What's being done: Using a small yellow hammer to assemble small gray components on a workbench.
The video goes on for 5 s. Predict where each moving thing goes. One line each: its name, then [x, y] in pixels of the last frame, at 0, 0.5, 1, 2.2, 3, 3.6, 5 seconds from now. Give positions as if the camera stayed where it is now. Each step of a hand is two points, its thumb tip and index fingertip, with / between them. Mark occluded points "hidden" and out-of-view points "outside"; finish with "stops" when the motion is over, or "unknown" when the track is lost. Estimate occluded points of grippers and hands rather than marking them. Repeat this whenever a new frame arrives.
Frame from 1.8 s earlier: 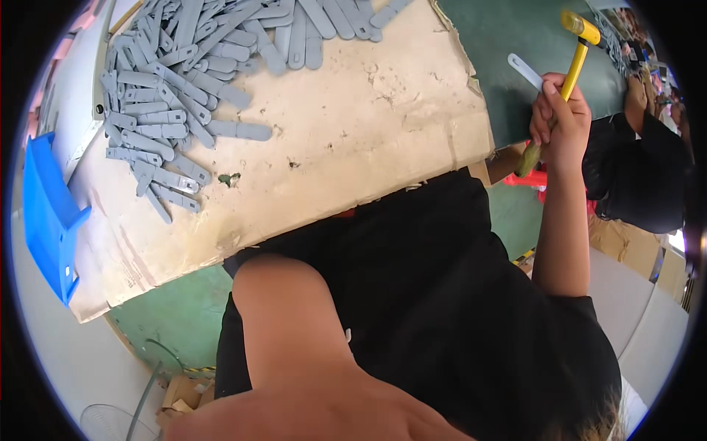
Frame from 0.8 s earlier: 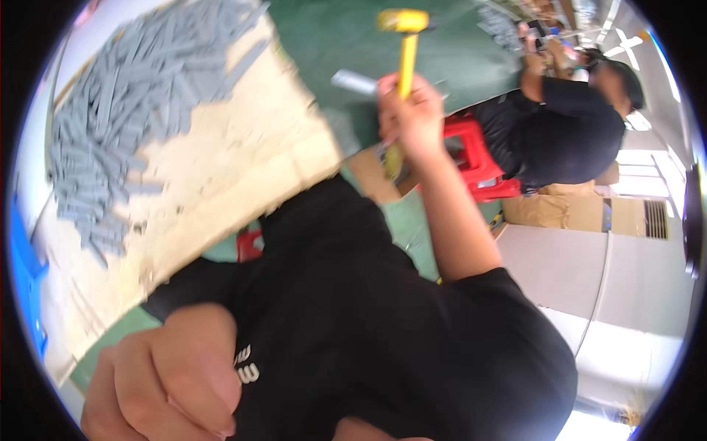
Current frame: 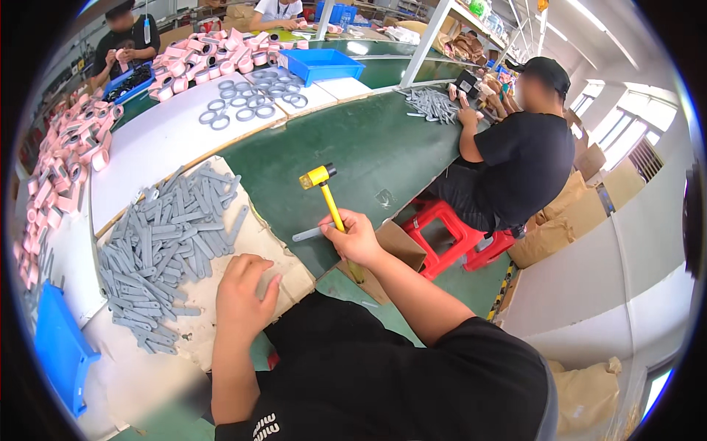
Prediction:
gray plastic cover strip: [312, 233] [308, 236] [305, 235] [305, 234] [305, 242] stops
left hand: [275, 280]/[268, 265] [311, 304]/[308, 267] [307, 299]/[304, 270] [301, 300]/[306, 272] [301, 295]/[314, 270] [299, 286]/[294, 268] [306, 295]/[297, 256]
right hand: [322, 226]/[321, 226] [317, 228]/[319, 230] [315, 229]/[315, 230] [315, 226]/[317, 228] [315, 233]/[314, 235] stops

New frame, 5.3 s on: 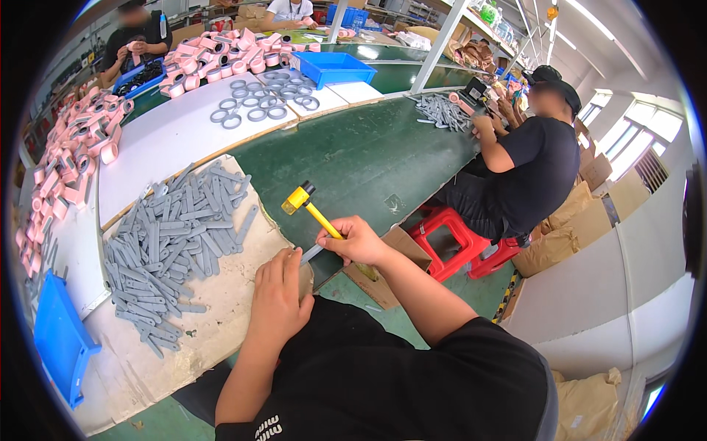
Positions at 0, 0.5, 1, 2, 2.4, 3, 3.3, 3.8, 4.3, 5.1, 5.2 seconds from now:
left hand: [305, 292]/[299, 252] [302, 290]/[305, 261] [301, 291]/[303, 263] [300, 290]/[303, 264] [301, 290]/[304, 264] [301, 290]/[304, 263] [298, 290]/[302, 263] [298, 290]/[301, 263] [299, 290]/[301, 264] [316, 300]/[314, 272] [314, 300]/[314, 276]

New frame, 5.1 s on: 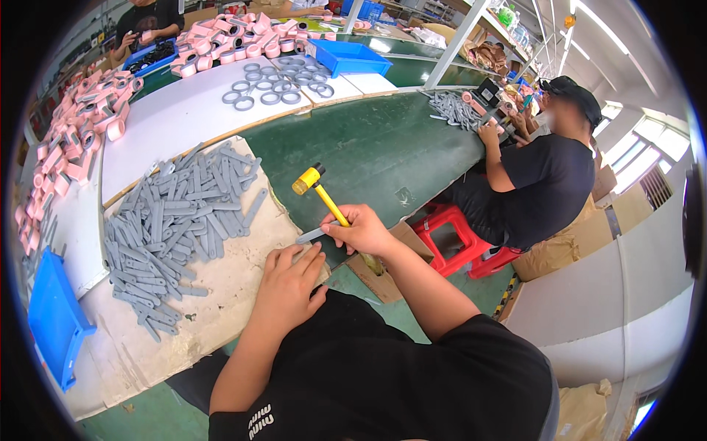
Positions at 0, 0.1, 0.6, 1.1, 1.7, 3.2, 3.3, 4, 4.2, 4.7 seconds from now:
small yellow hammer: [339, 216] [337, 217] [352, 212] [349, 213] [353, 210] [358, 209] [357, 209] [357, 204] [394, 169] [424, 136]
gray plastic cover strip: [315, 234] [314, 235] [323, 221] [322, 221] [326, 219] [332, 217] [330, 218] [330, 205] [368, 170] [387, 121]
pink handheld fan: hidden hidden hidden hidden hidden [409, 149] [409, 149] [409, 149] [409, 149] [404, 127]
left hand: [322, 288]/[322, 259] [320, 288]/[321, 264] [329, 293]/[326, 276] [328, 289]/[322, 271] [324, 282]/[310, 249] [323, 285]/[312, 252] [323, 285]/[312, 251] [321, 282]/[310, 250] [315, 289]/[305, 259] [315, 288]/[306, 259]
right hand: [324, 226]/[325, 228] [323, 228]/[324, 230] [334, 213]/[334, 215] [330, 214]/[332, 217] [335, 209]/[336, 212] [340, 210]/[339, 211] [341, 209]/[339, 210] [343, 198]/[340, 201] [381, 160]/[381, 166] [405, 127]/[419, 135]

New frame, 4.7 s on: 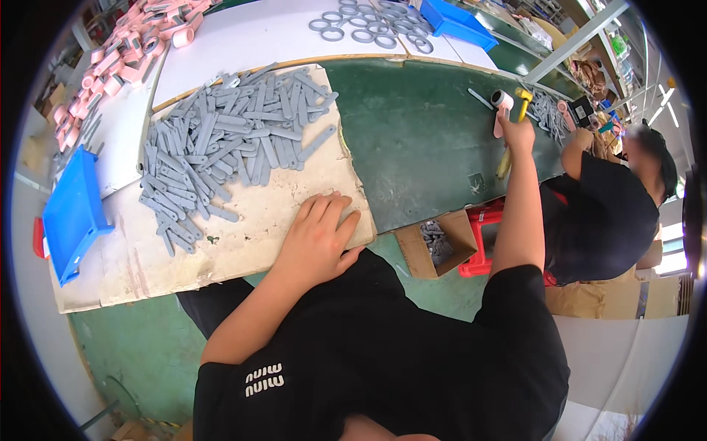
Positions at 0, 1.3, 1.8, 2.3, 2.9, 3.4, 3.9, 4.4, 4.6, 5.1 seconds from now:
small yellow hammer: [515, 130] [490, 102] [396, 189] [353, 192] [348, 202] [378, 211] [404, 231] [379, 232] [404, 222] [388, 222]
gray plastic cover strip: [482, 100] [473, 95] [347, 205] [311, 216] [326, 215] [324, 216] [324, 216] [325, 217] [337, 227] [323, 208]
pink handheld fan: [500, 114] [288, 249] [252, 290] [262, 286] [247, 273] [252, 279] [247, 280] [247, 281] [275, 286] [282, 267]
left hand: [356, 247]/[357, 215] [292, 239]/[292, 222] [299, 237]/[285, 203] [298, 236]/[291, 219] [316, 232]/[310, 222] [312, 228]/[309, 222] [310, 229]/[308, 221] [313, 230]/[310, 218] [320, 230]/[323, 217] [316, 229]/[312, 212]
right hand: [499, 113]/[510, 127] [481, 102]/[486, 103] [365, 190]/[365, 193] [327, 200]/[330, 200] [326, 206]/[330, 203] [377, 216]/[363, 185] [406, 238]/[394, 208] [388, 237]/[372, 209] [401, 231]/[396, 198] [390, 230]/[377, 199]

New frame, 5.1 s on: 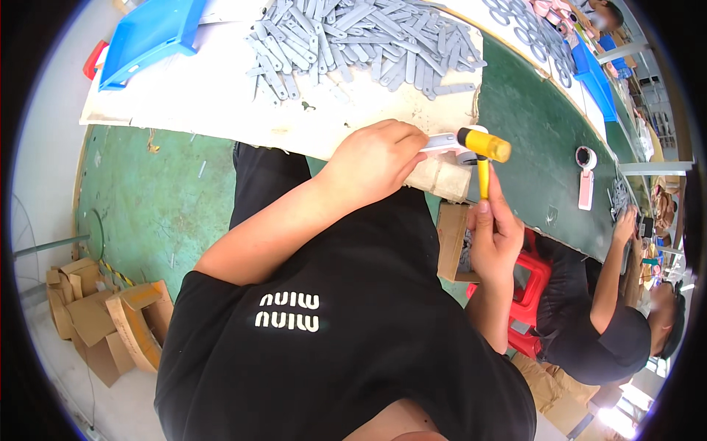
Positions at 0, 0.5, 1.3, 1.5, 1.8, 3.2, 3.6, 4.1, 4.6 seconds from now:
small yellow hammer: [484, 193] [473, 188] [479, 191] [526, 201] [529, 201] [490, 195] [484, 203] [547, 194] [558, 206]
gray plastic cover strip: [437, 142] [423, 147] [436, 145] [435, 144] [437, 144] [428, 147] [429, 150] [422, 147] hidden
pink handheld fan: [449, 144] [440, 147] [447, 147] [450, 145] [451, 145] [443, 147] [444, 149] [441, 147] outside
left hand: [418, 158]/[426, 140] [421, 160]/[421, 110] [421, 161]/[427, 144] [421, 161]/[427, 144] [420, 162]/[426, 145] [424, 162]/[418, 112] [424, 167]/[406, 105] [410, 159]/[412, 146] [261, 0]/[275, 5]
right hand: [481, 201]/[487, 167] [473, 203]/[477, 165] [487, 204]/[498, 171] [507, 207]/[521, 179] [518, 207]/[532, 178] [488, 212]/[495, 173] [477, 208]/[487, 174] [542, 197]/[557, 176] [548, 201]/[561, 198]

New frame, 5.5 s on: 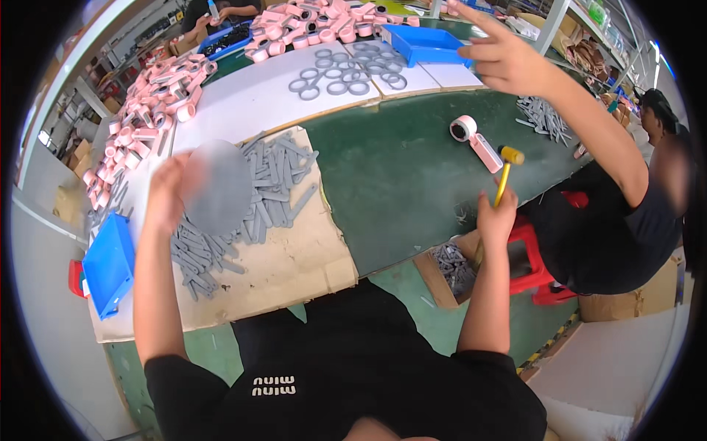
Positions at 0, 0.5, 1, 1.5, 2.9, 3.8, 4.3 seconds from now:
small yellow hammer: [499, 196] [486, 159] [341, 236] [322, 204] [305, 253] [321, 249] [313, 252]
pink handheld fan: [477, 144] [456, 149] [301, 270] [290, 267] [273, 280] [292, 272] [275, 287]
gray plastic cover strip: [303, 202] [303, 202] [303, 202] hidden [283, 269] [302, 261] [292, 272]
left hand: [185, 162]/[195, 153] [252, 308]/[252, 297] [297, 295]/[286, 275] [287, 282]/[282, 276] [268, 285]/[263, 276] [293, 284]/[284, 278] [230, 19]/[219, 8]
right hand: [484, 194]/[499, 181] [472, 157]/[471, 157] [327, 243]/[325, 255] [314, 213]/[317, 205] [290, 269]/[304, 260] [304, 265]/[312, 252] [297, 273]/[307, 259]

